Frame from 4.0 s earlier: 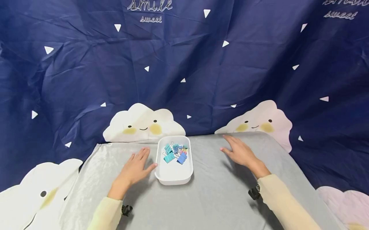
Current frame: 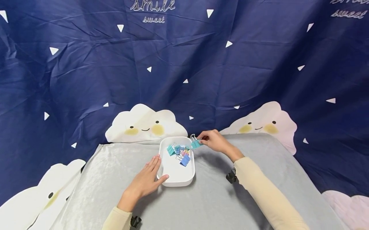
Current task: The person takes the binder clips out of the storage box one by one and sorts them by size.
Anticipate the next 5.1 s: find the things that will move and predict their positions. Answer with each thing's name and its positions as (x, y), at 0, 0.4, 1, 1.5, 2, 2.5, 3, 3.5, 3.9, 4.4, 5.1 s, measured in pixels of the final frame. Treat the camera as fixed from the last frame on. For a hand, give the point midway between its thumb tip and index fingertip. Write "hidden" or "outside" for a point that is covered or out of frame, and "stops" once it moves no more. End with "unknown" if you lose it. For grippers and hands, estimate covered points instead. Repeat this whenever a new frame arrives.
large teal binder clip: (195, 144) (206, 143) (208, 143) (208, 148) stops
right hand: (202, 141) (213, 140) (216, 141) (217, 145) (218, 147) (218, 147) (217, 144) (205, 136) (189, 135) (178, 138) (179, 154)

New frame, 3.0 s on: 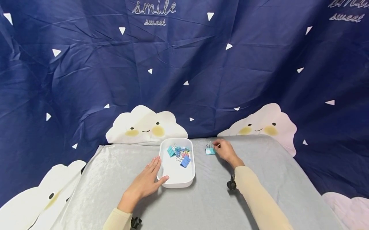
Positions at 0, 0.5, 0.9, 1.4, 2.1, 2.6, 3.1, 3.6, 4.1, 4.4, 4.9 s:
large teal binder clip: (171, 151) (171, 151) (171, 151) (171, 151) (174, 157) (171, 152) (169, 151) (173, 150) (173, 149) (176, 147) (178, 146)
right hand: (218, 145) (206, 137) (190, 137) (179, 139) (179, 155) (178, 149) (174, 148) (178, 148) (179, 145) (181, 143) (183, 143)

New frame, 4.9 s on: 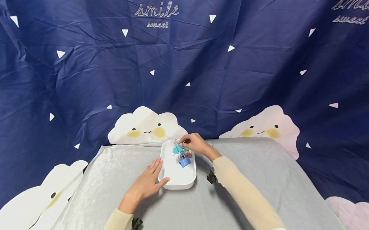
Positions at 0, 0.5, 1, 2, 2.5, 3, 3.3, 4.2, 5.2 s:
large teal binder clip: (179, 148) (184, 147) (193, 145) (213, 146) (221, 147) (225, 148) (226, 150) stops
right hand: (185, 145) (191, 144) (200, 143) (221, 144) (230, 145) (233, 146) (234, 148) (234, 150) (236, 144)

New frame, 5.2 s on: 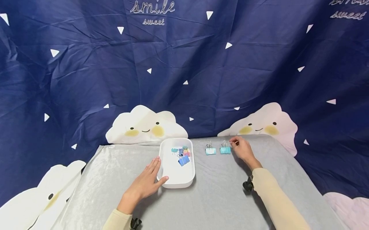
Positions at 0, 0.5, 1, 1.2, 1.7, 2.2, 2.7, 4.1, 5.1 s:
large blue binder clip: (183, 160) (183, 160) (183, 160) (183, 160) (181, 160) (178, 157) (180, 155) (181, 152) (196, 145)
right hand: (234, 142) (214, 135) (186, 140) (180, 147) (187, 162) (184, 156) (184, 153) (188, 148) (203, 143)

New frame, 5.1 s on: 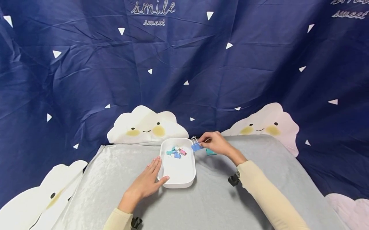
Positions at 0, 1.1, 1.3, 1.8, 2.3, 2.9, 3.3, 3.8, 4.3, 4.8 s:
large blue binder clip: (197, 146) (216, 141) (219, 142) (228, 140) (237, 143) (241, 148) stops
right hand: (203, 143) (223, 140) (227, 140) (236, 139) (245, 141) (249, 146) (249, 149) (249, 148) (250, 147) (245, 140)

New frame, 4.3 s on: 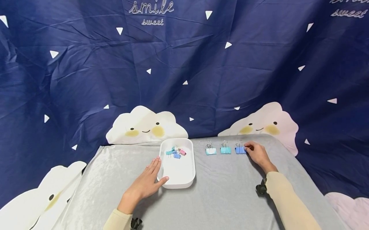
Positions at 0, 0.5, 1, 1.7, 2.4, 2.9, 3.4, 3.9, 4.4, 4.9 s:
small teal binder clip: (169, 153) (169, 153) (169, 153) (169, 153) (169, 153) (176, 154) (176, 151) (175, 150) (176, 148) (178, 146)
right hand: (249, 147) (244, 139) (219, 135) (186, 139) (174, 152) (182, 156) (181, 153) (180, 148) (181, 146) (183, 143)

